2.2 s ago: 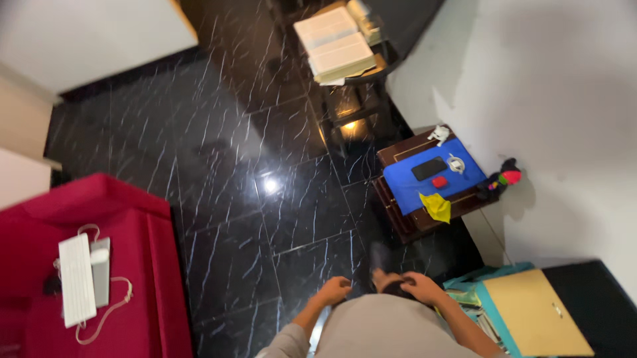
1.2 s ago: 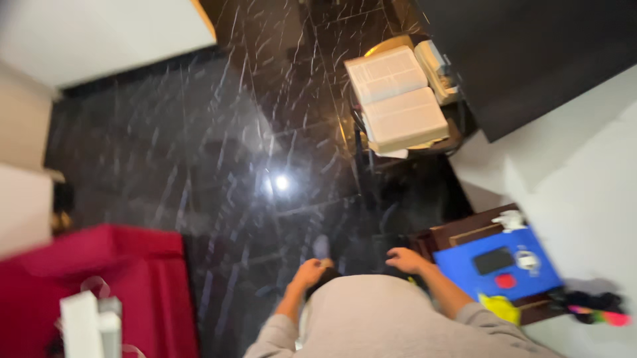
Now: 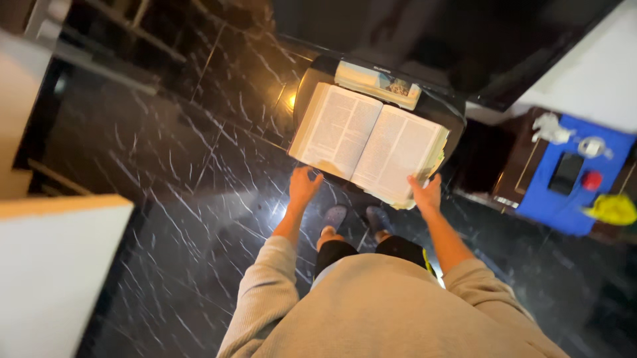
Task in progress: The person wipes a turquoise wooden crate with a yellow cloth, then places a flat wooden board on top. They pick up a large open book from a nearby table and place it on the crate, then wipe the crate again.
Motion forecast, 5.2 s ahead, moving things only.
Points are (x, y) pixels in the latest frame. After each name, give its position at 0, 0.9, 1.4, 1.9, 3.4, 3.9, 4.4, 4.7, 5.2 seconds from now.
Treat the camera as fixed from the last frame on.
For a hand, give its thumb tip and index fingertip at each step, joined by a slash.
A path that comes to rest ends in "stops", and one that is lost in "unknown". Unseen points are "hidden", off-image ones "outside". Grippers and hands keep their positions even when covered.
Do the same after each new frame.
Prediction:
large open book: (368, 144) (364, 135) (356, 132) (360, 138) outside outside outside outside outside
left hand: (321, 175)/(311, 170) (314, 128)/(294, 121) (320, 128)/(302, 122) (327, 135)/(315, 119) outside outside outside outside outside
right hand: (408, 177)/(436, 174) (407, 166)/(427, 174) (384, 151)/(413, 159) (389, 157)/(406, 162) outside outside outside outside outside

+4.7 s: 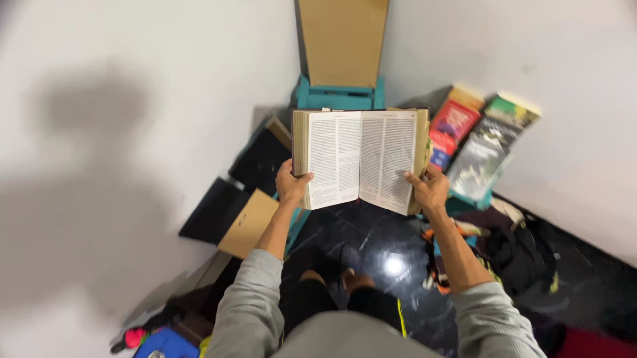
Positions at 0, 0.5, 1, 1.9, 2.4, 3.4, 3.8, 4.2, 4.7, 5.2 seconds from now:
large open book: (360, 159) (350, 100) (348, 91) (346, 91) (346, 86) (340, 88) stops
left hand: (314, 175)/(295, 161) (306, 111)/(290, 102) (301, 103)/(287, 92) (302, 101)/(279, 88) (306, 93)/(280, 74) (336, 209)/(337, 208) (372, 236)/(372, 234) (379, 254)/(377, 251) outside/(317, 356) outside
right hand: (404, 173)/(414, 166) (385, 106)/(393, 97) (382, 102)/(391, 93) (378, 97)/(397, 88) (375, 90)/(412, 72) (373, 232)/(372, 220) (417, 271)/(415, 259) (429, 293)/(423, 284) (369, 314)/(362, 302) outside

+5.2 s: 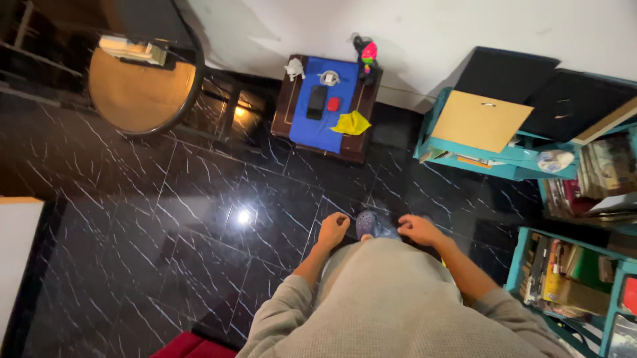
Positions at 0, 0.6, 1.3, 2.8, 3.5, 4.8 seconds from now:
yellow cloth: (351, 123) (351, 123) (349, 127) (635, 248) outside outside
left hand: (348, 219)/(349, 218) (352, 145)/(350, 139) (337, 123)/(341, 116) outside (620, 180)/(636, 164) (604, 153)/(628, 137)
right hand: (396, 231)/(397, 222) (362, 146)/(367, 147) (353, 134)/(360, 127) outside outside (631, 203)/outside

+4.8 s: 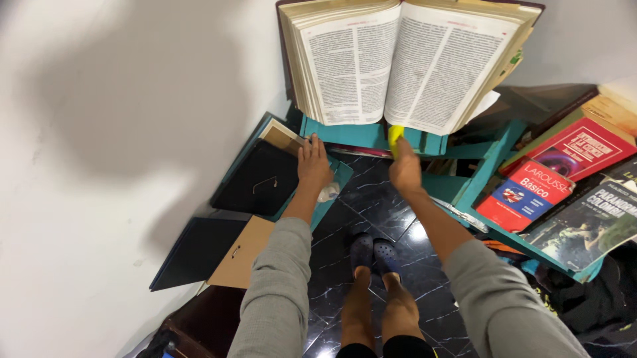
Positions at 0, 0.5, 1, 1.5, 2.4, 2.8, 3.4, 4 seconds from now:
yellow cloth: (396, 137) (372, 178) (398, 211) (314, 297) outside outside outside hidden
left hand: (330, 171)/(320, 141) (346, 163)/(340, 160) (401, 208)/(371, 170) (310, 271)/(292, 249) outside outside outside outside
right hand: (398, 156)/(396, 135) (385, 180)/(378, 157) (406, 193)/(409, 187) (334, 253)/(349, 217) outside outside outside outside

